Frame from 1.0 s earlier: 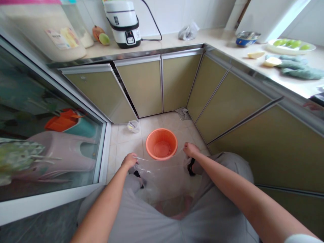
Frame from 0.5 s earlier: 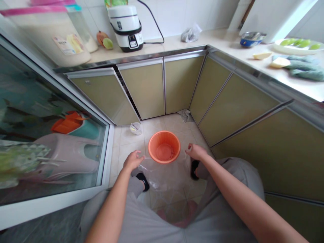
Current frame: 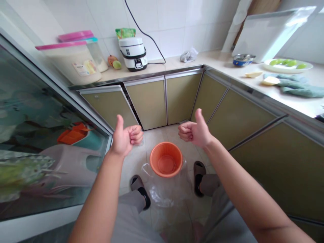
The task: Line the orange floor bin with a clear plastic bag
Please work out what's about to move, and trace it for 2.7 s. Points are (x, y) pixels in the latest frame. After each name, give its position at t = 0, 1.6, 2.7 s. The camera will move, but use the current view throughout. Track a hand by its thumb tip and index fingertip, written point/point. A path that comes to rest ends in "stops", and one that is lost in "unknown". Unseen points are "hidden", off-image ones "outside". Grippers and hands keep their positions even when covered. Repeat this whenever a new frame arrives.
clear plastic bag: (166, 185) (169, 195) (160, 150)
left hand: (120, 114)/(130, 131) (154, 205)/(152, 202) (153, 166)/(152, 174)
right hand: (190, 109)/(187, 128) (187, 181)/(187, 184) (184, 150)/(186, 154)

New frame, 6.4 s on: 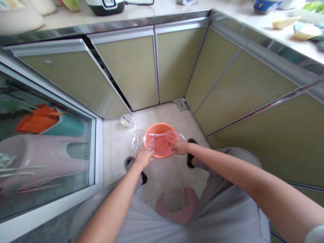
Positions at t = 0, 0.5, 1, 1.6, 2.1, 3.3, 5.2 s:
left hand: (152, 158)/(154, 155) (151, 161)/(153, 163) (150, 156)/(149, 157) (152, 148)/(151, 147) (145, 138)/(144, 139) (147, 127)/(146, 130) (159, 149)/(160, 147)
right hand: (175, 153)/(172, 153) (182, 157)/(180, 158) (183, 150)/(180, 150) (179, 138)/(180, 135) (180, 133)/(178, 132) (172, 124)/(173, 125) unknown

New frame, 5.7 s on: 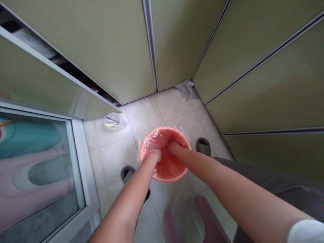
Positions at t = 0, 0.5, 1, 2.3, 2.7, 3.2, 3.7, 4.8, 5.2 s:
clear plastic bag: (165, 153) (165, 152) (166, 154) (168, 155) (170, 162) outside outside (168, 157) (169, 166)
left hand: (166, 151)/(164, 148) (154, 140)/(154, 136) (152, 136)/(155, 128) (150, 161)/(143, 150) (148, 184)/(144, 170) unknown

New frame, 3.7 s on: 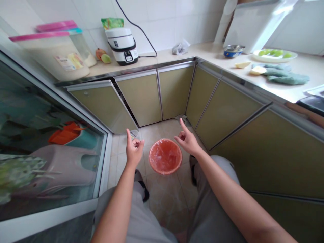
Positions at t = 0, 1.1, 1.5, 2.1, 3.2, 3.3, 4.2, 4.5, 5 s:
clear plastic bag: (165, 156) (165, 157) (164, 155) (162, 153) (174, 191) (175, 197) (166, 195) (167, 187) (167, 185)
left hand: (143, 141)/(127, 131) (149, 158)/(150, 161) (148, 152)/(148, 157) (151, 146)/(150, 146) (116, 191)/(122, 168) (111, 193)/(118, 168) (145, 170)/(145, 168) (144, 171)/(143, 168) (145, 166)/(141, 163)
right hand: (175, 138)/(181, 119) (180, 154)/(179, 156) (181, 148)/(180, 153) (172, 139)/(172, 144) (234, 177)/(232, 181) (239, 180)/(238, 184) (190, 158)/(193, 156) (191, 155)/(192, 156) (189, 157)/(191, 157)

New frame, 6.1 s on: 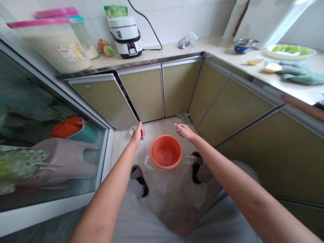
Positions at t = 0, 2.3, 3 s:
clear plastic bag: (169, 177) (178, 136) (165, 139)
left hand: (142, 124)/(143, 133) (159, 168)/(158, 167) (129, 132)/(127, 139)
right hand: (176, 125)/(180, 132) (172, 155)/(178, 159) (193, 123)/(193, 125)

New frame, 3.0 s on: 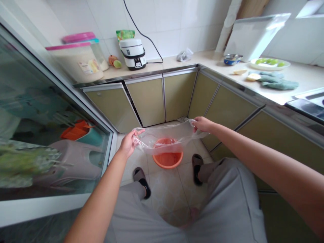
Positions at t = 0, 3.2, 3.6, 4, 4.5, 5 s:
clear plastic bag: (167, 137) (166, 151) (167, 156) (167, 156) (165, 153) (166, 150)
left hand: (136, 130)/(134, 136) (149, 161)/(153, 153) (150, 171)/(156, 155) (150, 163)/(150, 149) (151, 150)/(152, 147) (154, 145)/(153, 140)
right hand: (191, 123)/(191, 125) (182, 146)/(179, 144) (186, 163)/(183, 152) (187, 157)/(182, 152) (181, 145)/(179, 145) (176, 141)/(177, 134)

